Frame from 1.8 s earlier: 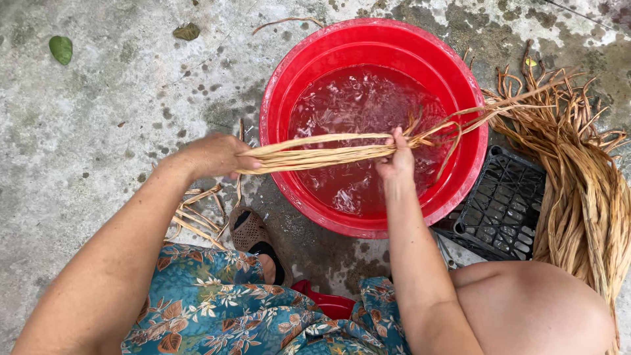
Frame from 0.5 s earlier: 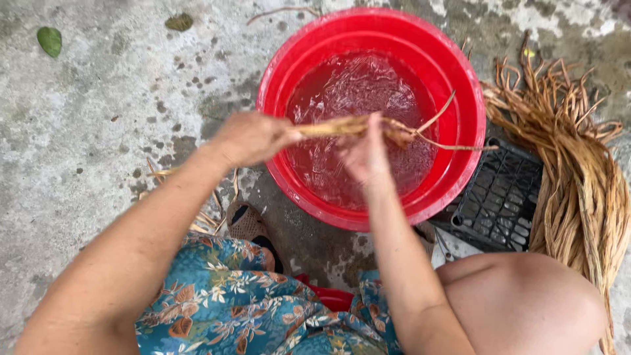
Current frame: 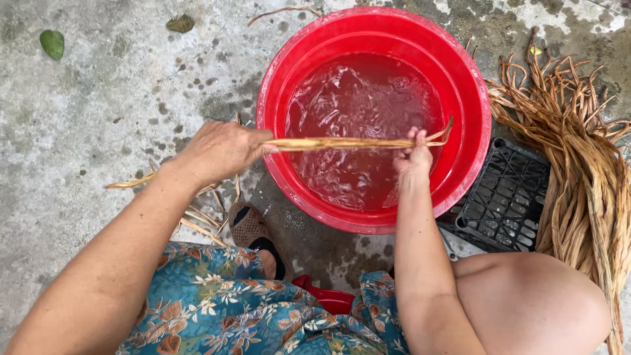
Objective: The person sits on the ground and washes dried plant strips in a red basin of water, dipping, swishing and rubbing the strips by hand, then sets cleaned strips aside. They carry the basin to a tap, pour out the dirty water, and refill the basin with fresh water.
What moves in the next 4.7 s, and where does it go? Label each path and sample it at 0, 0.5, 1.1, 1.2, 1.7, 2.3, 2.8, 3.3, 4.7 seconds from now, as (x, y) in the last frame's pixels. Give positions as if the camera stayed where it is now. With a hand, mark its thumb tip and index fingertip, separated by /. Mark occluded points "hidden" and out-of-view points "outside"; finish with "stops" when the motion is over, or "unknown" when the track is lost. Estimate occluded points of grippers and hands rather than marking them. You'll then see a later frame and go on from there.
bundle of dried plant strips: (330, 144) (328, 142) (315, 50) (318, 47) (333, 142) (368, 122) (361, 148) (357, 157) (332, 119)
left hand: (274, 148)/(271, 145) (281, 155)/(273, 155) (323, 37)/(337, 49) (326, 41)/(332, 44) (316, 148)/(347, 118) (346, 133)/(336, 149) (350, 164)/(339, 176) (345, 175)/(343, 179) (324, 136)/(319, 132)
right hand: (430, 118)/(414, 117) (393, 120)/(385, 122) (297, 149)/(302, 123) (307, 143)/(304, 132) (340, 158)/(343, 143) (351, 119)/(337, 120) (423, 109)/(407, 107) (403, 116)/(393, 118) (347, 131)/(345, 134)

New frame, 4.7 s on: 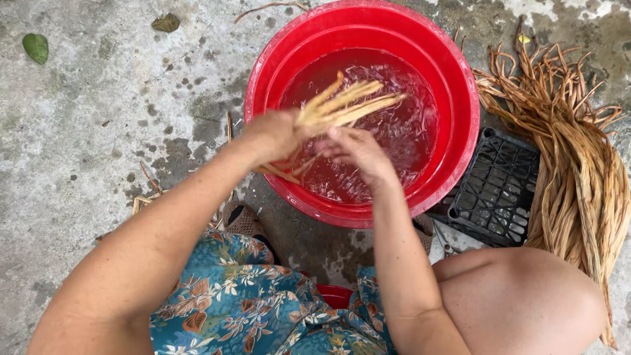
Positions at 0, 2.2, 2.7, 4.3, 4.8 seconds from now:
bundle of dried plant strips: (320, 113) outside hidden hidden hidden
small bunch of loose dried plant strips: (146, 199) (146, 199) (146, 199) (146, 199) (105, 223)
left hand: (313, 131)/(308, 127) (301, 122)/(303, 101) (290, 120)/(294, 96) (179, 226)/(183, 214) (121, 225)/(126, 210)
right hand: (336, 125)/(335, 129) outside (585, 268)/outside unknown

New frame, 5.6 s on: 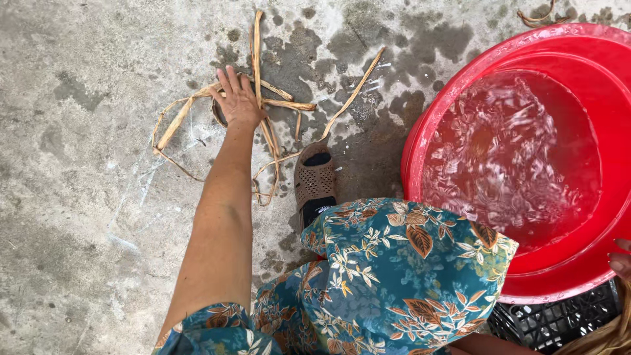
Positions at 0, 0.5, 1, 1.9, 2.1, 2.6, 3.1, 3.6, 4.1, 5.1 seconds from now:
small bunch of loose dried plant strips: (256, 99) (269, 101) (318, 127) hidden hidden (534, 224) (507, 185) (524, 176) (542, 177) (566, 157)
left hand: (270, 117)/(239, 68) (281, 98)/(268, 91) (353, 103)/(339, 85) unknown
right hand: (596, 237)/(610, 233) (593, 245)/(615, 236) (611, 258)/(616, 235) outside outside (614, 255)/(619, 238) (468, 213)/(462, 207) (432, 195)/(429, 189) (515, 169)/(495, 167) (580, 173)/(599, 169)

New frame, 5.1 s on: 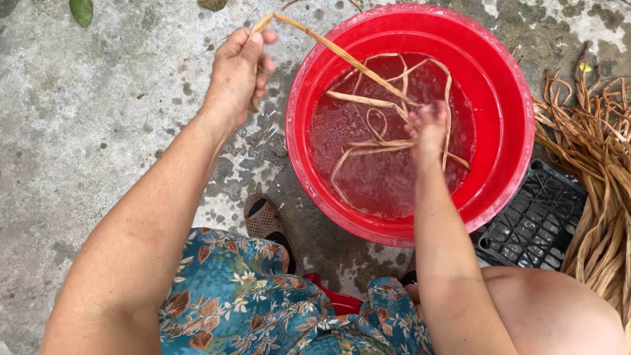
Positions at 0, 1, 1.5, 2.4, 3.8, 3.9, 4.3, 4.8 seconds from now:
small bunch of loose dried plant strips: (380, 104) (420, 131) (404, 121) (389, 135) (348, 89) (347, 91) (354, 98) (347, 109)
left hand: (260, 37)/(278, 44) outside (381, 124)/(391, 114) (356, 124)/(351, 144) (273, 13)/(283, 23) (290, 25)/(303, 27) outside/(274, 11) (342, 81)/(344, 71)
right hand: (427, 105)/(445, 93) (452, 130)/(466, 97) (442, 99)/(460, 74) (436, 128)/(422, 138) (392, 137)/(397, 137) (403, 137)/(409, 136) (392, 153)/(410, 143) (429, 114)/(426, 113)

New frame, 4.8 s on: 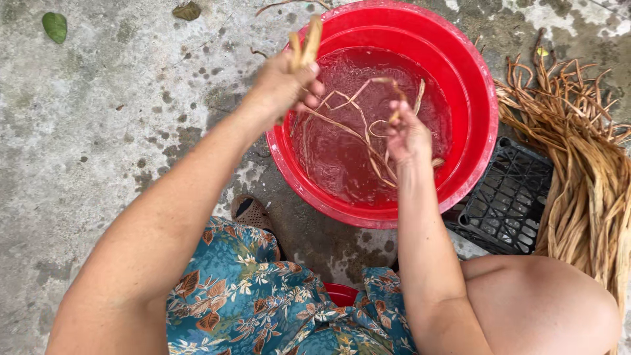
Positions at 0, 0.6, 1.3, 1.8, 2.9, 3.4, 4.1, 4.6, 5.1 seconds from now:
small bunch of loose dried plant strips: (320, 99) (332, 107) (282, 74) (311, 75) (312, 95) (260, 66) (282, 57) (359, 113) (356, 129)
left hand: (312, 70)/(313, 61) (315, 126)/(312, 113) (212, 25)/(224, 32) (324, 73)/(323, 66) (276, 101)/(279, 106) (176, 0)/(182, 13) (295, 45)/(296, 47) (370, 139)/(369, 127) (350, 163)/(349, 159)
right hand: (398, 98)/(396, 98) (348, 116)/(334, 128) (401, 128)/(398, 115) (407, 83)/(403, 90) (439, 103)/(429, 103) (348, 176)/(347, 180) (400, 117)/(389, 128) (426, 90)/(414, 87) (410, 122)/(398, 120)

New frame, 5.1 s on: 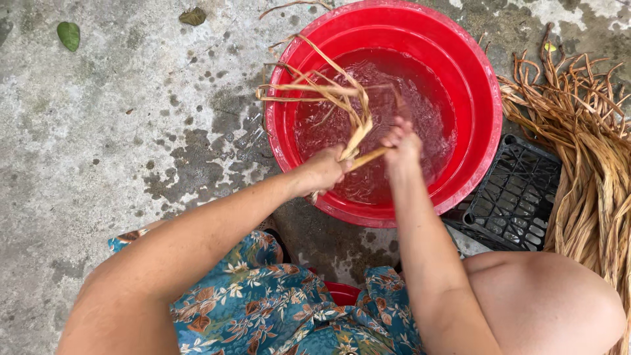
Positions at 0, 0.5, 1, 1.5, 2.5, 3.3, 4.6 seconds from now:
small bunch of loose dried plant strips: (357, 128) (326, 94) (366, 171) (306, 93) (268, 57) (366, 101) (365, 148)
left hand: (350, 162)/(351, 158) (326, 123)/(317, 144) (333, 199)/(313, 207) (263, 126)/(258, 145) (218, 97)/(223, 115) (312, 163)/(308, 147) (385, 100)/(372, 116)
right hand: (412, 121)/(399, 118) (369, 116)/(345, 129) (403, 129)/(396, 125) (407, 114)/(398, 129) (437, 115)/(410, 126) (363, 158)/(364, 145) (383, 80)/(369, 95)

